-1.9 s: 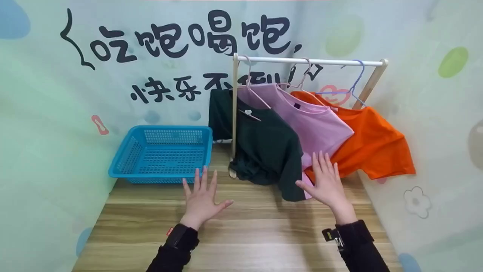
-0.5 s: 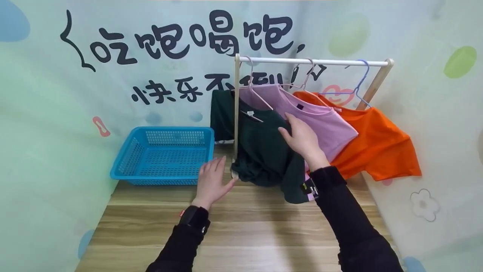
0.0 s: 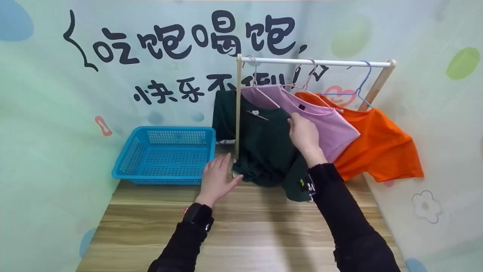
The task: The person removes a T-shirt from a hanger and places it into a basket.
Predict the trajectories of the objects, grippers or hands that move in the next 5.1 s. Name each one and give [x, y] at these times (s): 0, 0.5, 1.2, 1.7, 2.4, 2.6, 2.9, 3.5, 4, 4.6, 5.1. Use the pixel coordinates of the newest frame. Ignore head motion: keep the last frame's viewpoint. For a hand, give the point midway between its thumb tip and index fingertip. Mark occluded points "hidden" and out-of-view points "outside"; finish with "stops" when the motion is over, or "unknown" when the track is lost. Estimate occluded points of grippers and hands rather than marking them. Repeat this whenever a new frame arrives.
dark green T-shirt: [266, 145] [275, 137] [292, 157] [300, 172] [290, 178] [286, 181] [282, 183] [276, 184] [276, 184] [271, 189] [271, 189]
pink wire hanger: [257, 91] [274, 87] [309, 120] [312, 147] [272, 160] [268, 164] [261, 169] [254, 174] [250, 173] [253, 175] [254, 179]
left hand: [235, 159] [239, 153] [235, 160] [237, 159] [265, 151] [268, 154] [261, 158] [247, 166] [237, 164] [239, 165] [245, 166]
right hand: [288, 115] [310, 109] [344, 146] [352, 164] [319, 163] [311, 164] [304, 166] [312, 166] [320, 162] [297, 166] [289, 172]

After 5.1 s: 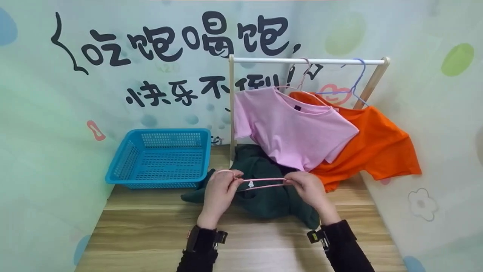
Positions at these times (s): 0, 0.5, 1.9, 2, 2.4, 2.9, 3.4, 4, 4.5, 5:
pink wire hanger: [251, 183] [255, 178] [287, 99] [283, 94] [273, 96] [266, 102] stops
left hand: [241, 171] [228, 172] [206, 185] [206, 186] [208, 184] [236, 182] [246, 184] [248, 193] [245, 199] [239, 180]
right hand: [285, 175] [302, 174] [329, 118] [324, 114] [309, 109] [302, 118] [305, 136] [302, 164] [295, 177] [299, 179]

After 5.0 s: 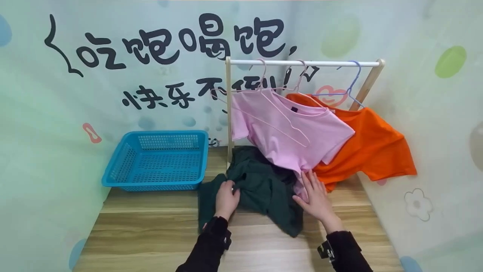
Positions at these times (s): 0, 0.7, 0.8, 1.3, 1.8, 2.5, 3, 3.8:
dark green T-shirt: [255, 190] [233, 156] [224, 149] [179, 128] [169, 158] [164, 160] stops
left hand: [237, 182] [212, 127] [202, 118] [142, 89] [151, 132] [164, 153] [179, 161] [211, 169]
right hand: [297, 180] [304, 178] [307, 177] [316, 176] [318, 169] [331, 132] [332, 124] [327, 125]

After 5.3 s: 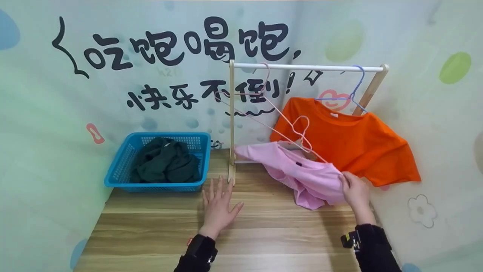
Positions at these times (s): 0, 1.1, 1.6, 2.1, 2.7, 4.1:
pink T-shirt: [302, 175] [264, 186] [263, 187] [266, 185] [265, 186] [265, 193]
pink wire hanger: [301, 150] [255, 183] [252, 184] [243, 179] [241, 178] [250, 184]
left hand: [237, 185] [251, 175] [246, 175] [232, 165] [228, 166] [235, 171]
right hand: [339, 170] [300, 188] [296, 186] [314, 179] [311, 179] [296, 182]

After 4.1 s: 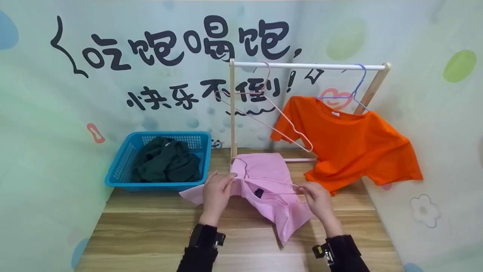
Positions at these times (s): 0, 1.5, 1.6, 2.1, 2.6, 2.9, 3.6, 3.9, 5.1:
pink T-shirt: [266, 193] [254, 195] [254, 195] [254, 193] stops
pink wire hanger: [251, 184] [307, 161] [314, 157] [341, 135] [354, 118] [344, 111] [317, 110] stops
left hand: [235, 171] [212, 166] [216, 169] [243, 190] [257, 198] [260, 195] [259, 189] [257, 193] [251, 200]
right hand: [297, 182] [355, 173] [360, 171] [384, 159] [395, 146] [383, 130] [354, 123] [353, 128] [302, 183]

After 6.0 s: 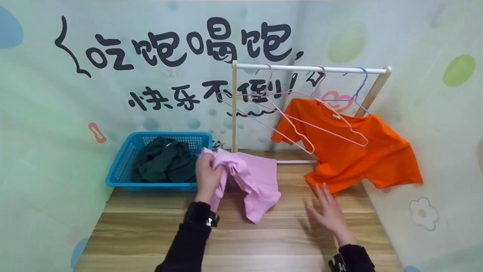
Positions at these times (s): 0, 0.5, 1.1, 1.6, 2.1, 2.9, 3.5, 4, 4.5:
pink T-shirt: [243, 180] [190, 149] [172, 153] [169, 161] stops
blue wire hanger: [354, 104] [354, 104] [354, 104] [354, 104] [354, 104] [354, 104] [354, 104] [353, 103] [368, 98]
left hand: [216, 160] [160, 115] [157, 119] [189, 160] [199, 170] [201, 178] [211, 175] [224, 176] [233, 178]
right hand: [311, 191] [320, 190] [320, 193] [324, 188] [338, 161] [368, 130] [374, 121] [377, 124] [397, 122]

